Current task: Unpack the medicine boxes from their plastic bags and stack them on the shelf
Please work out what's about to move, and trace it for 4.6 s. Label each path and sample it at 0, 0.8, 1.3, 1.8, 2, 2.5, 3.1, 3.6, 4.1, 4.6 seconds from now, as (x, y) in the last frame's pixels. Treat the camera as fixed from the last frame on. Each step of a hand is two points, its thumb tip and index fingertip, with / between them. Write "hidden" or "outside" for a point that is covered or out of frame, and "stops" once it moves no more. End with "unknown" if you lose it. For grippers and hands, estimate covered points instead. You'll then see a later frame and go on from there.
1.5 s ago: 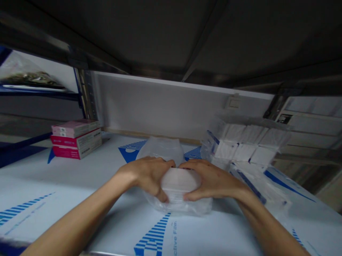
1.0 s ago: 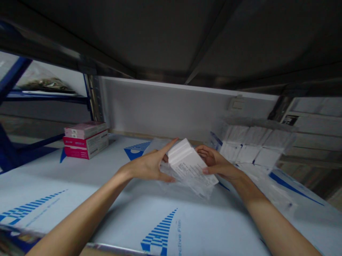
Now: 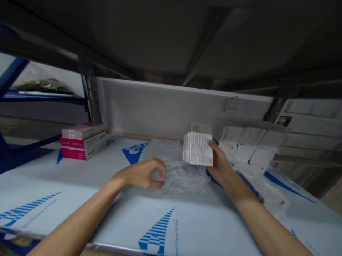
bundle of white and blue medicine boxes: (198, 144) (120, 159) (102, 151) (101, 149) (100, 146) (103, 147) stops
clear plastic bag: (181, 179) (186, 182) (186, 182) (186, 182) (186, 182) (190, 189) (196, 188) (187, 182) (175, 169) (174, 169)
left hand: (162, 184)/(163, 183) (77, 149)/(83, 158) (76, 149)/(85, 155) (85, 151)/(87, 155) (87, 151)/(89, 154) (158, 181)/(160, 176) (171, 184)/(172, 183) (168, 174)/(162, 179) (158, 154)/(157, 152) (167, 178)/(174, 172)
right hand: (205, 141)/(201, 141) (105, 145)/(118, 137) (100, 137)/(112, 136) (96, 139)/(113, 134) (98, 135)/(115, 130) (162, 164)/(166, 164) (186, 160)/(188, 158) (217, 137)/(218, 134) (197, 162)/(194, 159) (185, 169)/(183, 158)

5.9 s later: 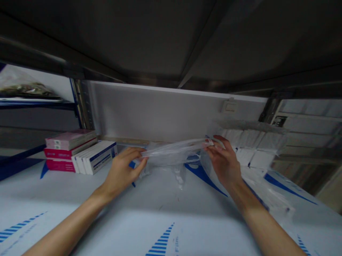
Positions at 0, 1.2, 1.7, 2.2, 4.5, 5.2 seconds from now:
clear plastic bag: (174, 152) (166, 151) (163, 157) (162, 160) (162, 158) (162, 165)
left hand: (146, 156)/(143, 160) (154, 138)/(152, 125) (151, 151)/(154, 145) (159, 149)/(160, 142) (152, 152)/(153, 145) (160, 152)/(159, 145)
right hand: (213, 147)/(213, 137) (178, 133)/(182, 131) (175, 150)/(173, 145) (163, 149)/(165, 142) (174, 153)/(178, 137) (161, 156)/(166, 145)

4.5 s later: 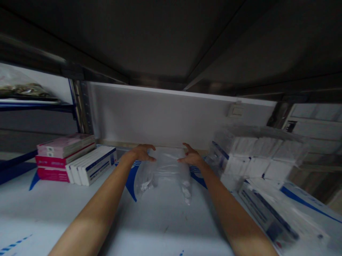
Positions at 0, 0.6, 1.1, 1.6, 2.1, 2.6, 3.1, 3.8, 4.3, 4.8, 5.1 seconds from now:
clear plastic bag: (166, 166) (165, 173) (165, 174) (167, 168) (166, 170) stops
bundle of white and blue medicine boxes: (277, 215) (277, 215) (277, 215) (277, 215) (277, 215) (277, 215) (272, 215) outside outside (203, 255) (190, 255)
clear plastic bag: (286, 222) (286, 222) (286, 222) (286, 222) (286, 222) (286, 222) (282, 230) outside (208, 250) outside outside
left hand: (155, 160)/(156, 151) (163, 159)/(162, 151) (164, 161)/(162, 155) unknown
right hand: (178, 161)/(183, 143) (164, 163)/(170, 151) (164, 163)/(169, 156) (172, 150)/(174, 147) (175, 155)/(175, 153) (180, 152)/(177, 151) (259, 197)/(257, 179) outside/(213, 219) outside/(212, 238) (224, 245)/(225, 253) outside

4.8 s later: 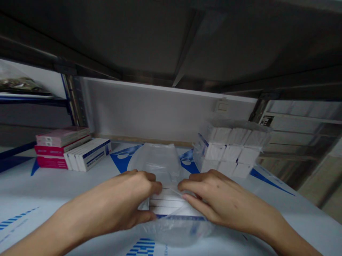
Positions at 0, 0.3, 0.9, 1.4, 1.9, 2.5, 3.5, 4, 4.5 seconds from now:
bundle of white and blue medicine boxes: (174, 208) (165, 209) (178, 209) (173, 205) (182, 147) (116, 161) (97, 155) stops
clear plastic bag: (176, 224) (169, 232) (178, 234) (178, 233) (173, 202) (173, 202) (173, 202) (181, 206) (189, 183)
left hand: (151, 213)/(160, 199) (156, 227)/(169, 191) (161, 225)/(172, 181) (162, 223)/(169, 182) (160, 205)/(160, 170) (65, 164)/(80, 149) (77, 168)/(88, 153) (127, 211)/(134, 203) (165, 182)/(166, 181)
right hand: (188, 199)/(189, 206) (181, 236)/(199, 245) (200, 234)/(181, 190) (180, 229)/(169, 189) (180, 141)/(180, 140) (104, 146)/(116, 140) (100, 138)/(110, 136) (160, 196)/(145, 189) unknown

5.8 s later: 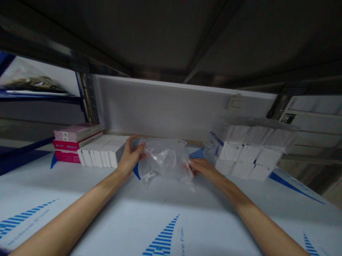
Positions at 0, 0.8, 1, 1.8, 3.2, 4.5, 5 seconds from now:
clear plastic bag: (166, 161) (170, 155) (168, 156) (154, 180) (168, 159) (171, 161) (170, 157)
left hand: (144, 142)/(138, 135) (150, 158)/(158, 145) (139, 150)/(144, 138) unknown
right hand: (188, 161)/(186, 170) (187, 166)/(186, 160) (197, 159)/(194, 155) (194, 152)/(187, 143) (180, 152)/(181, 145) unknown

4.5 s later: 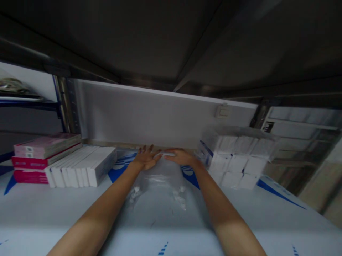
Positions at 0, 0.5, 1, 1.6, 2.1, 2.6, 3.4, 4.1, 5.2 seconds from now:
bundle of white and blue medicine boxes: (225, 144) (225, 144) (223, 141) (200, 145) (177, 232) (175, 239) (173, 239) (172, 242) (179, 226)
clear plastic bag: (222, 138) (222, 138) (220, 136) (196, 141) (175, 246) (172, 245) outside outside outside
left hand: (163, 155)/(161, 150) (191, 171)/(193, 161) (188, 177)/(194, 167) (168, 173)/(171, 151) outside/(168, 215) outside/(168, 239) (153, 236)/(155, 233) unknown

